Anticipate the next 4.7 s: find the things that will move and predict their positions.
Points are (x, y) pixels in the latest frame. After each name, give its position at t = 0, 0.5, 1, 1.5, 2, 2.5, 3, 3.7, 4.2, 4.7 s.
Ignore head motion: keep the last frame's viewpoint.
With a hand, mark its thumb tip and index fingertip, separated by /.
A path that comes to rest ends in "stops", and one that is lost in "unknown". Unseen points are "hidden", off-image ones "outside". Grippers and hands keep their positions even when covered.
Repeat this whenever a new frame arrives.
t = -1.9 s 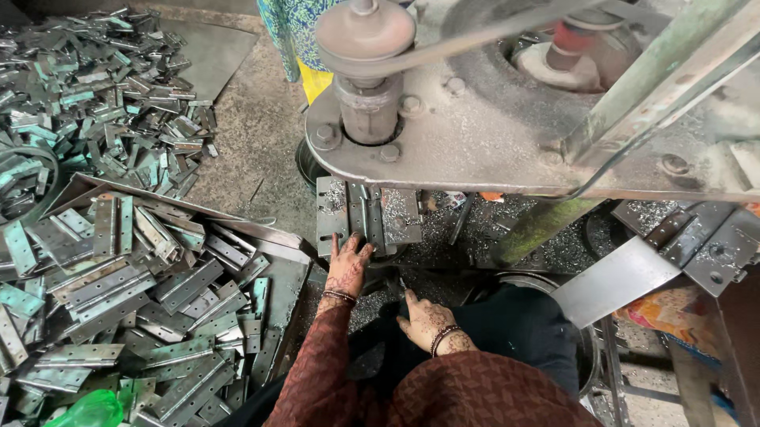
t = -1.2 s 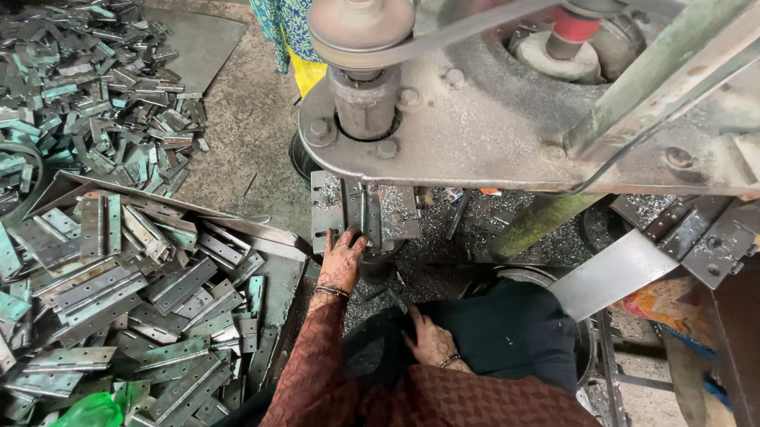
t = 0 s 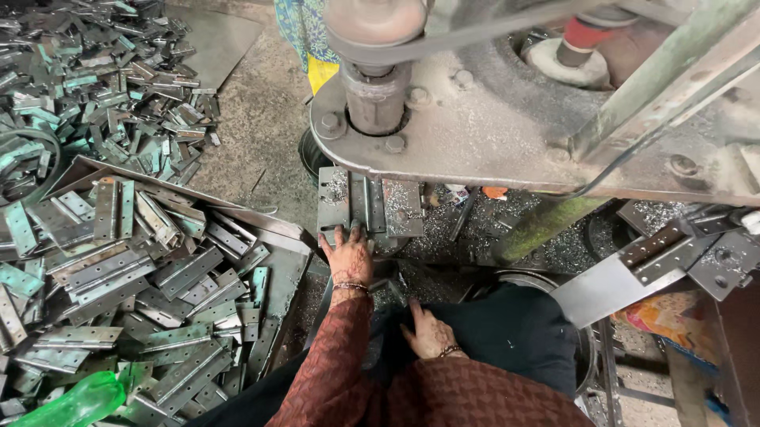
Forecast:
steel hinge: (367, 205) (368, 202) (366, 191) (368, 190) (369, 209) (372, 230) (392, 242) (369, 224) (364, 212) (363, 204)
bent metal lever handle: (403, 292) (400, 302) (400, 280) (401, 296) (409, 278) (408, 284) (396, 284) (396, 284) (397, 294) (399, 285)
left hand: (370, 238)/(363, 228) (362, 233)/(364, 216) (361, 223)/(360, 209) (361, 213)/(359, 192) (368, 249)/(368, 237) (363, 269)/(367, 250) (356, 259)/(356, 241) (363, 261)/(364, 242) (363, 248)/(362, 232) (364, 233)/(364, 227)
right hand: (402, 327)/(413, 296) (402, 332)/(412, 303) (399, 317)/(409, 290) (406, 325)/(415, 299) (403, 318)/(414, 285) (404, 323)/(413, 291) (408, 255)/(416, 236) (391, 295)/(393, 263) (402, 333)/(410, 301) (402, 328)/(411, 293)

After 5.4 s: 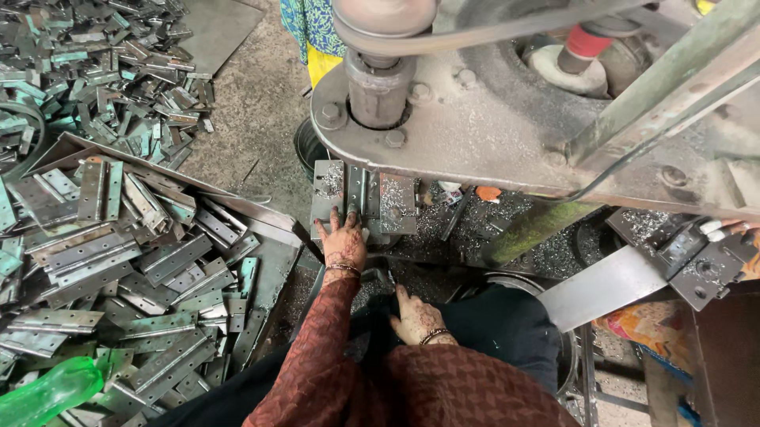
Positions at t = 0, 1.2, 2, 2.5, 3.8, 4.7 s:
steel hinge: (362, 197) (360, 179) (363, 172) (363, 172) (363, 172) hidden
steel hinge: (175, 364) (175, 364) (175, 364) (169, 355) (381, 221) (363, 216)
bent metal lever handle: (391, 279) (394, 284) (388, 280) (387, 279) (408, 277) (392, 287)
left hand: (360, 229)/(359, 217) (360, 205)/(353, 190) (231, 304)/(221, 295) (192, 320)/(192, 315) (358, 214)/(340, 196) (365, 249)/(361, 238)

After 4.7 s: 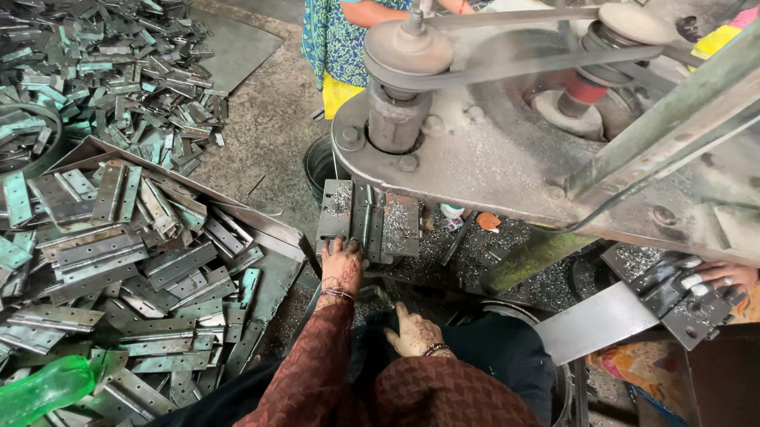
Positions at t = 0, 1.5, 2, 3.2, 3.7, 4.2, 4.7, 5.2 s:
steel hinge: (367, 225) (365, 229) (364, 220) (363, 212) (362, 209) (366, 206) (368, 203) (365, 193)
left hand: (364, 259)/(360, 249) (373, 264)/(365, 253) (360, 255)/(360, 247) (353, 248)/(356, 244) (360, 248)/(357, 235) (364, 236)/(360, 226) (361, 233)/(361, 222) (360, 215)/(360, 203)

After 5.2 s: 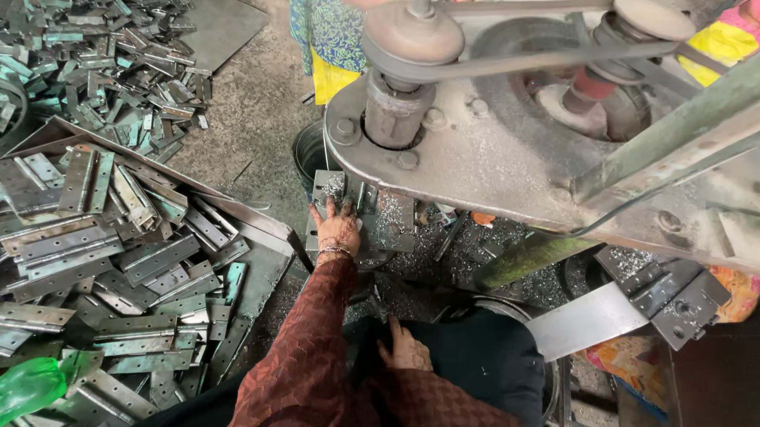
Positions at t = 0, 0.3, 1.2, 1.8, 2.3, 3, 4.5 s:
steel hinge: (360, 199) (358, 204) (357, 203) (359, 245) (361, 263) (356, 240) (356, 227)
left hand: (354, 221)/(353, 208) (350, 227)/(352, 216) (349, 235)/(350, 226) (342, 282)/(350, 263) (329, 267)/(324, 252) (352, 288)/(347, 258) (355, 263)/(351, 247)
right hand: (379, 344)/(393, 317) (378, 341)/(393, 310) (375, 337)/(389, 313) (378, 344)/(393, 312) (384, 289)/(392, 266) (367, 277)/(359, 260) (377, 354)/(390, 325)

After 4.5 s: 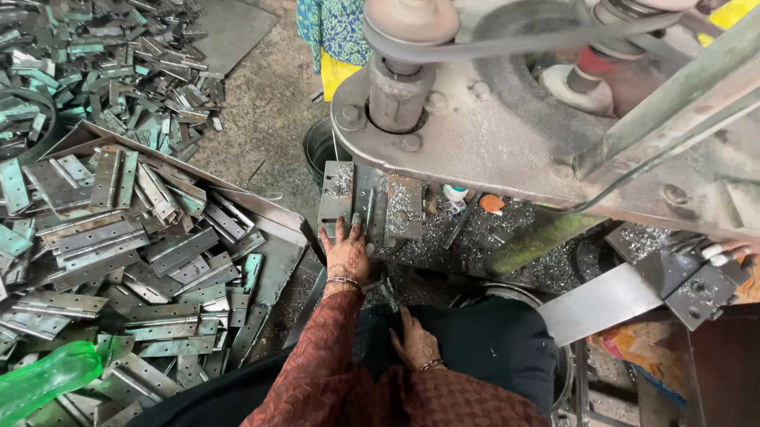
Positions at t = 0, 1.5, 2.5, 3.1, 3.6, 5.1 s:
steel hinge: (369, 211) (375, 198) (371, 188) stops
bent metal lever handle: (391, 295) (393, 299) (390, 299) (403, 283) (413, 288) (393, 286)
left hand: (369, 246)/(364, 231) (370, 231)/(366, 217) (372, 214)/(366, 200) (238, 269)/(226, 260) (186, 277)/(181, 273) (357, 266)/(371, 247)
right hand: (393, 333)/(405, 305) (394, 328)/(406, 306) (393, 327)/(403, 304) (406, 310)/(418, 285) (414, 312)/(424, 282) (390, 316)/(403, 289)

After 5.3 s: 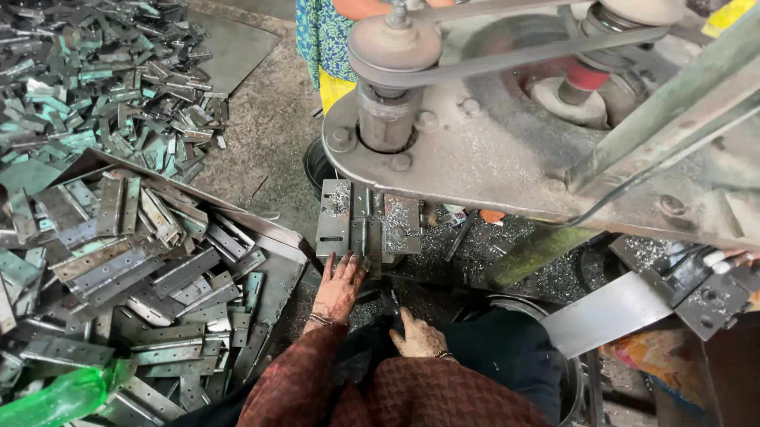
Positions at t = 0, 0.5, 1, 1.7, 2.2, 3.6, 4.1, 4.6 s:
steel hinge: (366, 246) (373, 227) (369, 222) (366, 230) (364, 219) (367, 215) (366, 212) (365, 207)
bent metal lever handle: (394, 299) (409, 296) (403, 300) (392, 322) (388, 299) (390, 317) (391, 316) (393, 307)
left hand: (351, 290)/(364, 265) (364, 263)/(376, 246) (366, 258)/(372, 240) (358, 274)/(366, 254) (358, 252)/(358, 246) (360, 245)/(363, 229) (361, 236)/(361, 223) (359, 235)/(359, 222)
right hand: (393, 334)/(405, 308) (400, 332)/(413, 309) (395, 337)/(407, 311) (393, 357)/(404, 329) (387, 332)/(400, 306) (390, 350)/(403, 322) (395, 351)/(406, 321) (390, 345)/(405, 319)

